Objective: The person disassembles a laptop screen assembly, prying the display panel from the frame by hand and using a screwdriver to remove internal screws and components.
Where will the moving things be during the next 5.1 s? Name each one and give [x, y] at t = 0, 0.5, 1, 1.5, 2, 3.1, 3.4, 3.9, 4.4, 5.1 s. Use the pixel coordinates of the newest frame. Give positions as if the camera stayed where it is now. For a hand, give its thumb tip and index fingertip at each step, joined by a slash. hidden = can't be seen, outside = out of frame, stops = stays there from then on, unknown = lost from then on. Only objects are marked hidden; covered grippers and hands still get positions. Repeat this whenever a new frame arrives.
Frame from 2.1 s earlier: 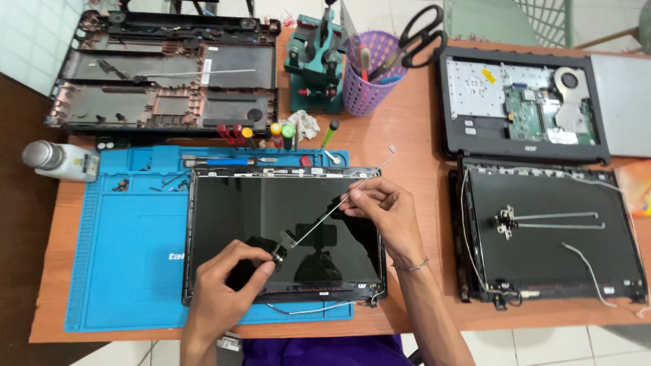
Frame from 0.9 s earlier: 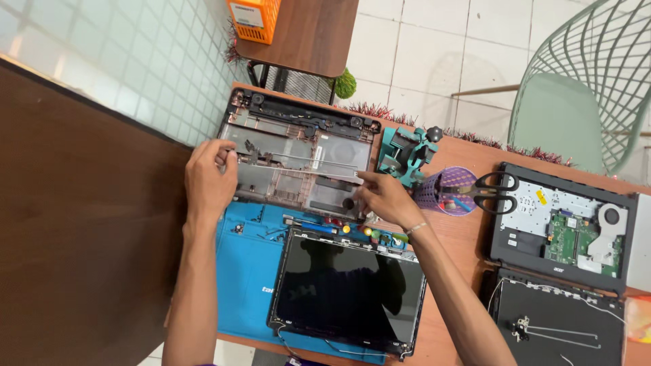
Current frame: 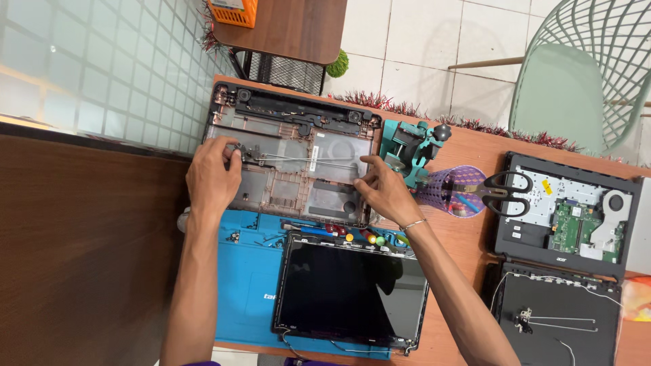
metal hinge with long thin bracket: [297, 161] [297, 161] [312, 143] stops
laptop screen assembly: [352, 292] [352, 292] [352, 292] [352, 292] [360, 286] [361, 286] [366, 283] [366, 292] stops
thin white antenna wire: [423, 310] [423, 310] [423, 310] [423, 310] [423, 310] [423, 310] [423, 310] [423, 310] [425, 325] [424, 329]
left hand: [237, 152]/[235, 143] [238, 154]/[233, 142] [248, 207]/[245, 195] [284, 262]/[283, 253] [285, 271]/[283, 261] [300, 284]/[296, 276] [355, 329]/[354, 321] [413, 363]/[413, 355] [412, 358]/[411, 354] [411, 352]/[411, 350]
right hand: [358, 183]/[364, 161] [362, 188]/[368, 163] [413, 224]/[409, 206] [450, 272]/[448, 257] [436, 290]/[435, 278] [438, 297]/[443, 283] [437, 302]/[445, 287] [438, 317]/[444, 301] [433, 338]/[434, 328] [431, 346]/[431, 335]

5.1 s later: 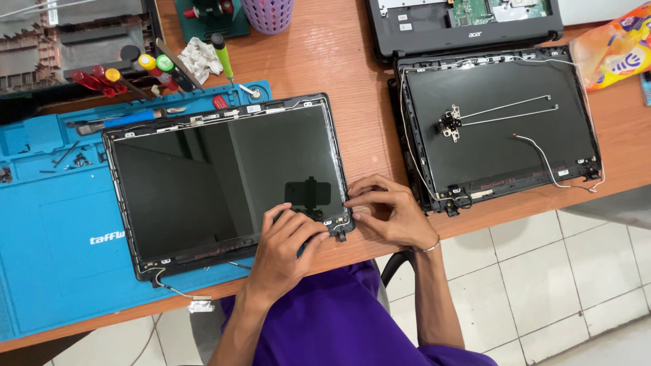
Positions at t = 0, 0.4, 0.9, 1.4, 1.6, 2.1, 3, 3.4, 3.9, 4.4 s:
thin white antenna wire: [346, 207] [343, 202] [342, 201] [343, 201] [343, 201] [341, 203] [337, 197] stops
left hand: [325, 235]/[323, 232] [335, 233]/[330, 226] [329, 225]/[327, 223] [328, 226]/[326, 225] [327, 227]/[323, 228] [339, 225]/[332, 219] [335, 215]/[327, 219] [336, 211]/[327, 213] [335, 207]/[329, 208] [333, 207]/[328, 206]
right hand: [354, 219]/[347, 205] [352, 216]/[345, 197] [351, 212]/[347, 190] [348, 207]/[348, 183] [347, 203]/[349, 182] [345, 203]/[349, 187] [344, 198]/[345, 184] [343, 199]/[343, 182] [344, 197]/[345, 179] [340, 182]/[343, 168]

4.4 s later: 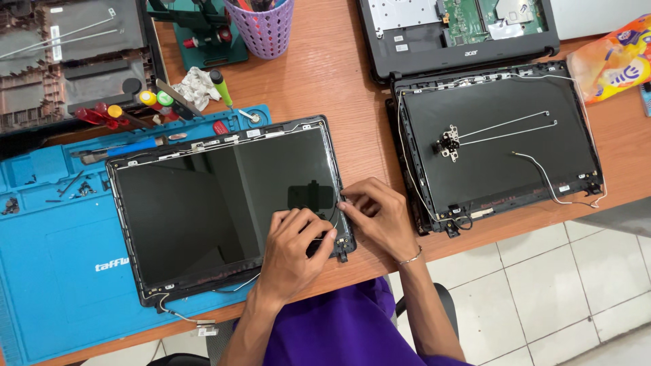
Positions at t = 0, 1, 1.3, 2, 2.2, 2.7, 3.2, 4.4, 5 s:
thin white antenna wire: [338, 211] [333, 197] [331, 195] [332, 194] [333, 193] [333, 190] [336, 186] [335, 180] [335, 177]
left hand: [333, 233]/[329, 232] [331, 209]/[326, 209] [330, 209]/[327, 209] [330, 208]/[326, 208] [329, 209]/[326, 209] [330, 207]/[327, 210] [331, 206]/[326, 209] [329, 202]/[325, 204] [327, 200]/[324, 202]
right hand: [341, 205]/[344, 191] [337, 193]/[338, 182] [336, 195]/[336, 181] [334, 190]/[334, 174] [333, 184]/[335, 170] [334, 174]/[336, 167] [336, 167]/[339, 159] [332, 161]/[336, 153] [329, 159]/[330, 150]

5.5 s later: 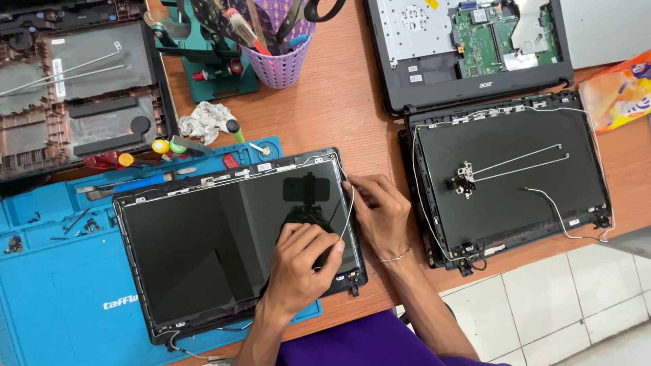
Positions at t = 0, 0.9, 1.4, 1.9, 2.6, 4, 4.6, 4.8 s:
left hand: [340, 243]/[337, 245] [337, 243]/[333, 244] [334, 243]/[330, 244] [333, 243]/[328, 246] [329, 242]/[324, 247] [312, 229]/[308, 241] [297, 214]/[294, 218] [272, 198]/[268, 196]
right hand: [347, 185]/[350, 174] [342, 171]/[346, 163] [341, 167]/[346, 162] [343, 164]/[343, 158] [334, 164]/[336, 154] [311, 156]/[315, 149] stops

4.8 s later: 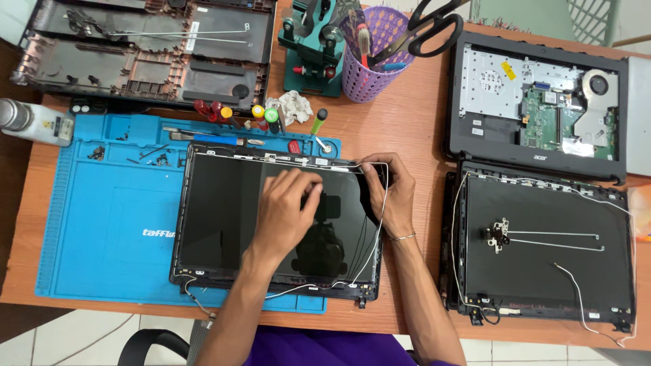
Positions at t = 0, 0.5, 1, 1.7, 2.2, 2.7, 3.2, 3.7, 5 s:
thin white antenna wire: [382, 219] [382, 217] [378, 216] [338, 219] [375, 211] [372, 214] [370, 207] [360, 210] [393, 216]
left hand: [320, 188]/[317, 185] [329, 171]/[327, 166] [321, 170]/[321, 169] [313, 163]/[310, 162] [286, 167]/[286, 165] [246, 170]/[250, 165] [238, 173]/[244, 168] [238, 174]/[242, 169] [218, 185]/[224, 181]
right hand: [364, 163]/[367, 162] [364, 163]/[365, 161] [363, 166]/[366, 161] [374, 164]/[373, 151] [317, 170]/[319, 160] [297, 166]/[301, 160] [281, 163]/[285, 158] [277, 156]/[282, 152] [368, 169]/[366, 165]

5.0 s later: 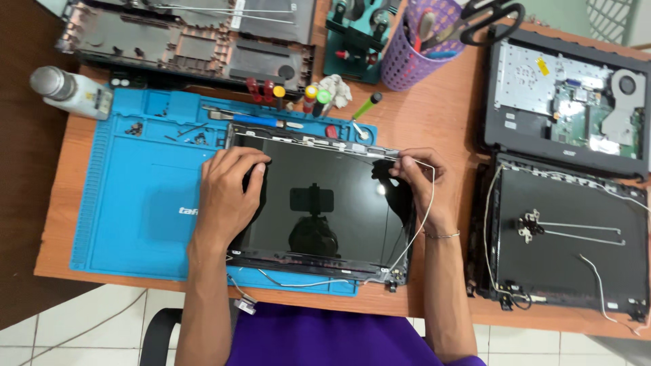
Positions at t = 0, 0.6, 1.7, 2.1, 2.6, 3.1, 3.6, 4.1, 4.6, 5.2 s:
thin white antenna wire: [429, 206] [426, 230] [408, 247] [411, 243] [415, 227] stops
left hand: [261, 166]/[265, 162] [311, 210]/[312, 194] [327, 272]/[321, 241] [261, 260]/[265, 242] [222, 270]/[218, 259] [230, 278]/[225, 263] [234, 276]/[228, 264] [230, 273]/[222, 267] [232, 279]/[226, 283] [232, 279]/[227, 278]
right hand: [404, 160]/[401, 156] [421, 201]/[428, 187] [405, 233]/[414, 209] [406, 237]/[415, 213] [329, 251]/[332, 231] [311, 262]/[306, 249] [307, 272]/[305, 255] [312, 271]/[312, 255] [289, 275]/[286, 260] [286, 276]/[281, 263]

